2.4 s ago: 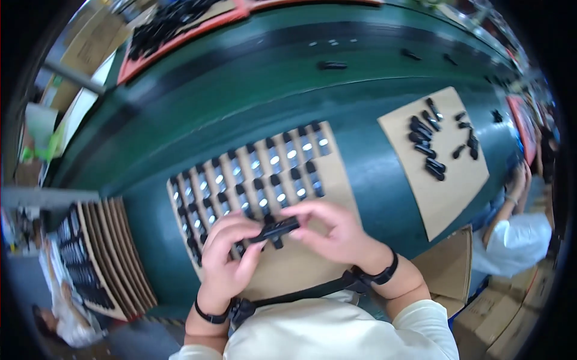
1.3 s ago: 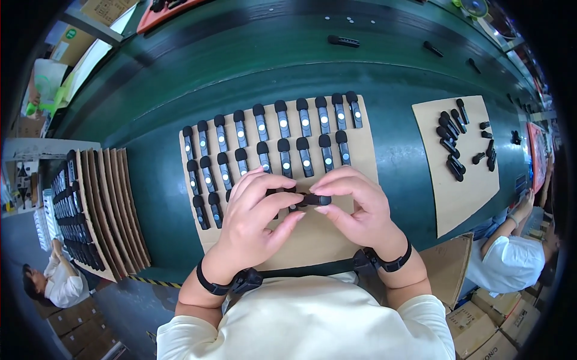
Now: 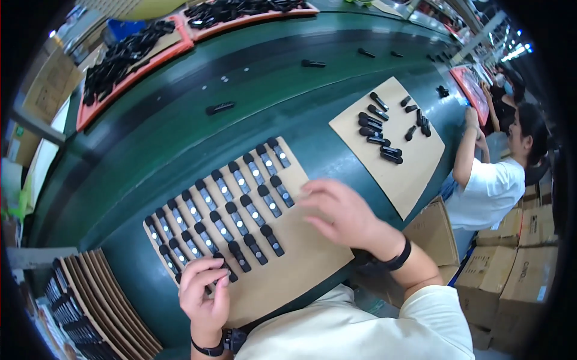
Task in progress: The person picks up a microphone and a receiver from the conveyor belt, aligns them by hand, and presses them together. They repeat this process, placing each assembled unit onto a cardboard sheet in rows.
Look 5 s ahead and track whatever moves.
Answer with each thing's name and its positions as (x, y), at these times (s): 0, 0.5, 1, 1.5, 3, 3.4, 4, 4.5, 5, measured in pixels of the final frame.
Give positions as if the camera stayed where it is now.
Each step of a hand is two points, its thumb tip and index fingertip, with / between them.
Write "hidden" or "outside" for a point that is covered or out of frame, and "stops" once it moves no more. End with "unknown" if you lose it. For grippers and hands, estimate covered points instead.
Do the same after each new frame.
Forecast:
black clip-on microphone: (220, 108) (220, 108) (187, 123) (175, 115) (233, 271) (231, 273) (241, 268) (251, 262) (291, 244)
black clip-on microphone: (314, 64) (300, 66) (269, 91) (297, 178) (254, 256) (254, 256) (251, 256) (252, 262) (300, 225)
left hand: (225, 275)/(222, 272) (156, 148)/(160, 152) (179, 128)/(178, 112) (169, 129)/(165, 122) (240, 275)/(228, 263) (240, 277)/(227, 264) (246, 272)/(237, 261) (257, 269)/(247, 253) (289, 252)/(288, 239)
right hand: (309, 218)/(304, 205) (299, 80)/(299, 71) (256, 107)/(257, 97) (271, 201)/(265, 181) (275, 253)/(268, 240) (276, 254)/(268, 242) (278, 250)/(264, 242) (270, 260)/(253, 250) (317, 227)/(312, 218)

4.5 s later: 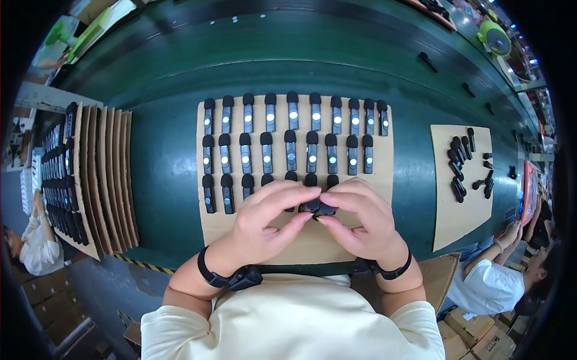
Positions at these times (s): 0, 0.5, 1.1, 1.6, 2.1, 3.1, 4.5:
black clip-on microphone: (309, 206) (355, 211) (349, 192) (351, 187) stops
black clip-on microphone: (326, 208) (377, 198) (366, 195) (368, 186) stops
black clip-on microphone: (428, 62) (428, 62) (428, 62) (428, 62) (388, 46) (337, 220) (328, 220)
left hand: (305, 216)/(312, 194) (343, 217)/(355, 204) (346, 228)/(354, 216) (350, 228)/(359, 220) (289, 203)/(295, 197) (309, 221)/(308, 199) (316, 222)/(322, 204)
right hand: (325, 215)/(325, 195) (379, 210)/(385, 198) (368, 222)/(367, 213) (390, 178)/(394, 161) (385, 56)/(391, 46) (321, 224)/(322, 205) (333, 225)/(333, 208)

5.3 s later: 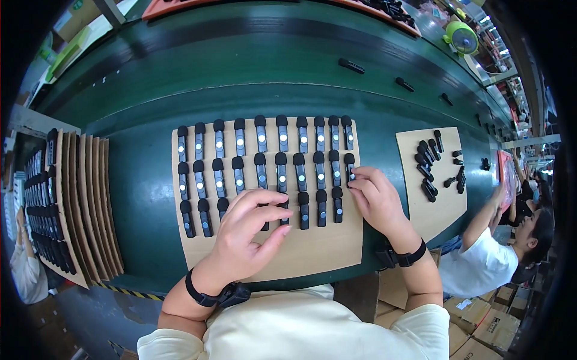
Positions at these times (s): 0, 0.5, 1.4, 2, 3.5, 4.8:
black clip-on microphone: (352, 66) (352, 66) (296, 216) (276, 235) (352, 202) (355, 202)
black clip-on microphone: (405, 85) (405, 85) (405, 85) (405, 85) (405, 85) (310, 63)
black clip-on microphone: (446, 99) (446, 99) (446, 99) (446, 99) (446, 99) (394, 73)
left hand: (285, 229)/(287, 214) (278, 222)/(281, 210) (287, 232)/(284, 202) (284, 239)/(284, 220) (279, 228)/(281, 220) (296, 55)/(291, 50)
right hand: (355, 191)/(355, 185) (363, 115)/(364, 100) (326, 222)/(316, 206) (303, 240)/(307, 216) (355, 225)/(358, 219) (382, 80)/(386, 73)

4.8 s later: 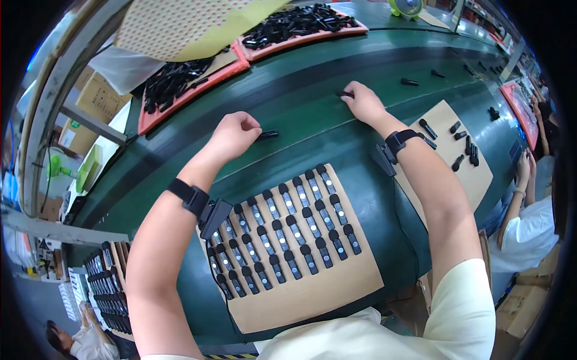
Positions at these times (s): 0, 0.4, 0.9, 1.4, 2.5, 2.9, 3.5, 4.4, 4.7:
black clip-on microphone: (267, 135) (249, 140) (208, 231) (224, 317) (216, 325) (220, 323) (218, 333) (211, 322) (212, 317)
black clip-on microphone: (346, 94) (345, 181) (357, 262) (250, 318) (242, 316) (251, 313) (249, 324) (256, 302) (255, 303)
left hand: (254, 134)/(250, 130) (243, 146)/(240, 138) (191, 229)/(197, 217) (244, 312)/(233, 303) (246, 320)/(234, 312) (249, 317)/(240, 308) (252, 325)/(241, 317) (251, 326)/(249, 319) (254, 324)/(246, 316)
right hand: (345, 103)/(346, 93) (329, 198)/(327, 177) (340, 268)/(338, 252) (288, 306)/(278, 292) (273, 310)/(263, 301) (281, 307)/(269, 294) (270, 320)/(252, 315) (274, 317)/(261, 316) (278, 316)/(262, 314)

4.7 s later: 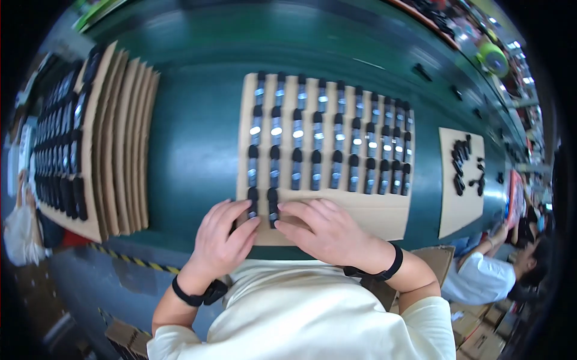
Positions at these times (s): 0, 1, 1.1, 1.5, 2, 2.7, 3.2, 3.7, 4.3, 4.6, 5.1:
black clip-on microphone: (422, 72) (410, 63) (418, 64) (452, 95) (386, 194) (345, 218) (343, 220) (339, 216) (297, 212) (297, 199) (303, 198)
right hand: (298, 233)/(285, 223) (411, 72)/(414, 68) (419, 73)/(421, 69) (451, 108)/(451, 102) (387, 210)/(385, 191) (342, 232)/(350, 208) (340, 230)/(350, 211) (337, 223)/(343, 208) (307, 238)/(298, 229) (305, 229)/(296, 218) (412, 163)/(418, 140)

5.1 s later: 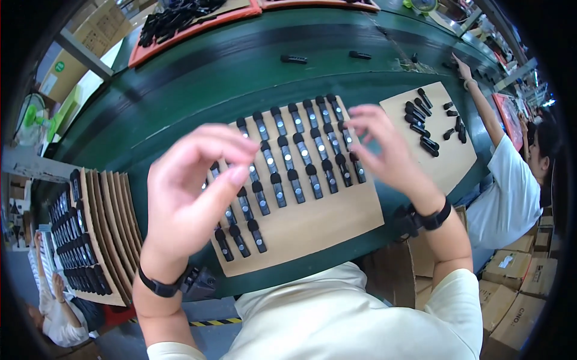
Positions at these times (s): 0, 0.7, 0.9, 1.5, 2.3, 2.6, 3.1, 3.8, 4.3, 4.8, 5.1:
black clip-on microphone: (294, 59) (275, 68) (273, 63) (244, 213) (258, 252) (258, 253) (261, 248) (274, 246) (279, 241) (276, 232) (274, 226)
black clip-on microphone: (361, 55) (345, 58) (342, 57) (345, 201) (297, 239) (299, 240) (299, 236) (286, 247) (297, 233) (294, 230) (291, 220)
left hand: (245, 174)/(245, 163) (270, 67)/(268, 60) (270, 69)/(264, 63) (251, 226)/(244, 207) (261, 258)/(254, 242) (261, 258)/(255, 244) (263, 253)/(261, 239) (273, 252)/(274, 237) (278, 257)/(281, 249) (280, 260)/(284, 251) (278, 254)/(282, 244)
right hand: (354, 153)/(346, 130) (346, 63)/(347, 55) (340, 63)/(340, 55) (336, 215)/(333, 197) (303, 246)/(298, 230) (304, 246)/(297, 232) (310, 240)/(303, 222) (301, 245)/(284, 236) (312, 243)/(303, 235) (312, 253)/(302, 248) (308, 243)/(297, 236)

